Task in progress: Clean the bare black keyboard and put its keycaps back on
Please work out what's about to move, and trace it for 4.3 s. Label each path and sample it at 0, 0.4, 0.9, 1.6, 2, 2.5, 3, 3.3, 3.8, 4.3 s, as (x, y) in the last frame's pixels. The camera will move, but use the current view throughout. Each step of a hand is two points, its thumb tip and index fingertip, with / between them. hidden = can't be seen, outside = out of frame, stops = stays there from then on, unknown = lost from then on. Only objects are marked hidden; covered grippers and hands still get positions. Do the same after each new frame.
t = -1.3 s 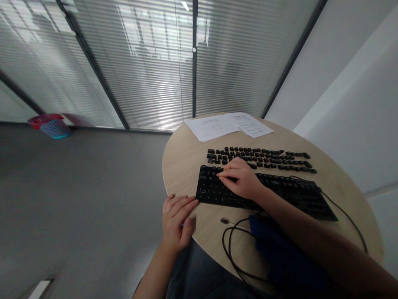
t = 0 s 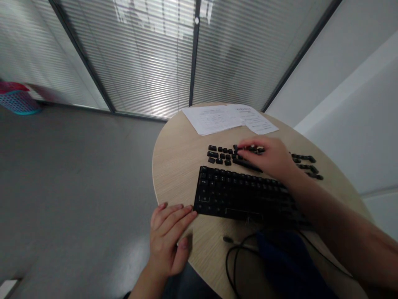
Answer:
small black keycap: (238, 149) (226, 190) (226, 188) (224, 189) hidden hidden hidden hidden hidden hidden
small black keycap: (235, 147) (235, 147) (235, 147) (235, 147) (235, 147) (235, 147) (234, 142) (236, 180) (233, 188) (233, 188)
right hand: (238, 152)/(235, 150) (227, 190)/(226, 190) (228, 188)/(227, 190) (227, 188)/(225, 192) (269, 170)/(264, 173) (241, 144)/(238, 144) (236, 144)/(234, 143) (237, 178)/(236, 175) (234, 190)/(233, 190) (235, 188)/(232, 188)

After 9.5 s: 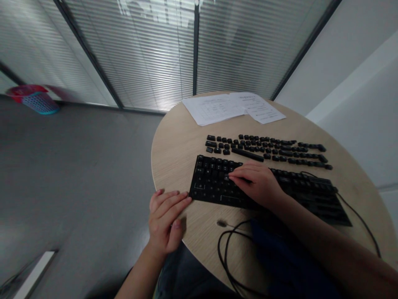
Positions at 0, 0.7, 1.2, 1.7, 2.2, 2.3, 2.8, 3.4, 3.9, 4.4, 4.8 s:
small black keycap: (229, 177) (227, 177) (236, 179) (237, 178) (238, 181) (238, 179) (239, 174) (228, 177) stops
right hand: (232, 177)/(229, 179) (228, 179)/(226, 176) (241, 180)/(234, 180) (240, 179)/(231, 178) (240, 182)/(233, 178) (239, 180)/(233, 176) (241, 176)/(235, 171) (229, 177)/(226, 178) (233, 179)/(228, 179) (231, 179)/(227, 178) (231, 179)/(225, 179)

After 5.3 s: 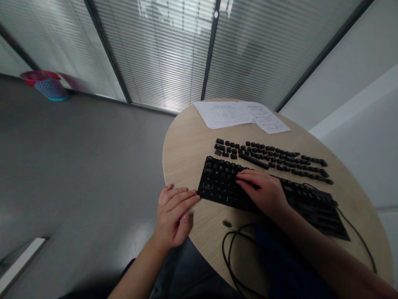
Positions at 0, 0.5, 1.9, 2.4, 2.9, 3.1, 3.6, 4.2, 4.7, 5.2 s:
small black keycap: (248, 143) (248, 143) (248, 143) (248, 143) (250, 143) (249, 176) (240, 180) stops
right hand: (240, 180)/(236, 178) (239, 181)/(236, 182) (253, 165)/(247, 165) (251, 142)/(248, 142) (252, 146)/(249, 144) (254, 176)/(250, 175) (244, 181)/(240, 181) (242, 182)/(236, 183) (243, 182)/(238, 185) (243, 183)/(241, 186)

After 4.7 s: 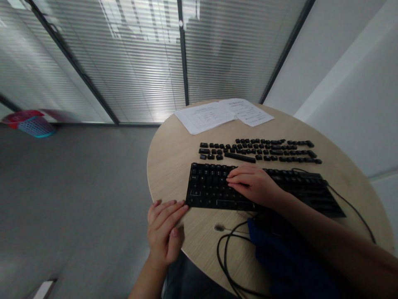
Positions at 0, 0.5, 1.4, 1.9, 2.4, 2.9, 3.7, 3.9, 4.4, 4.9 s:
small black keycap: (238, 140) (238, 140) (238, 140) (238, 140) (238, 140) (237, 132) (234, 179) stops
right hand: (230, 183)/(226, 187) (231, 184)/(229, 187) (228, 183)/(230, 186) (256, 149)/(250, 149) (240, 138)/(237, 137) (239, 136)/(236, 134) (239, 181)/(231, 178) (237, 181)/(233, 180) (237, 182)/(235, 184) (237, 182)/(236, 184)

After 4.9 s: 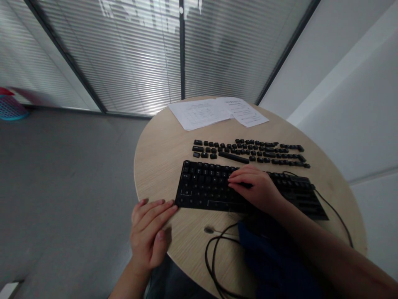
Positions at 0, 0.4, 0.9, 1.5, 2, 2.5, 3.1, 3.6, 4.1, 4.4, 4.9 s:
small black keycap: (238, 140) (238, 140) (238, 140) (238, 140) (238, 140) (235, 141) (251, 154) (243, 182) (239, 181) stops
right hand: (229, 184)/(229, 185) (230, 184)/(229, 185) (231, 184)/(228, 187) (232, 183)/(228, 185) (259, 141)/(255, 141) (239, 141)/(234, 140) (254, 156)/(250, 151) (243, 187)/(240, 163) (240, 183)/(241, 156) (239, 183)/(237, 160) (239, 183)/(233, 170)

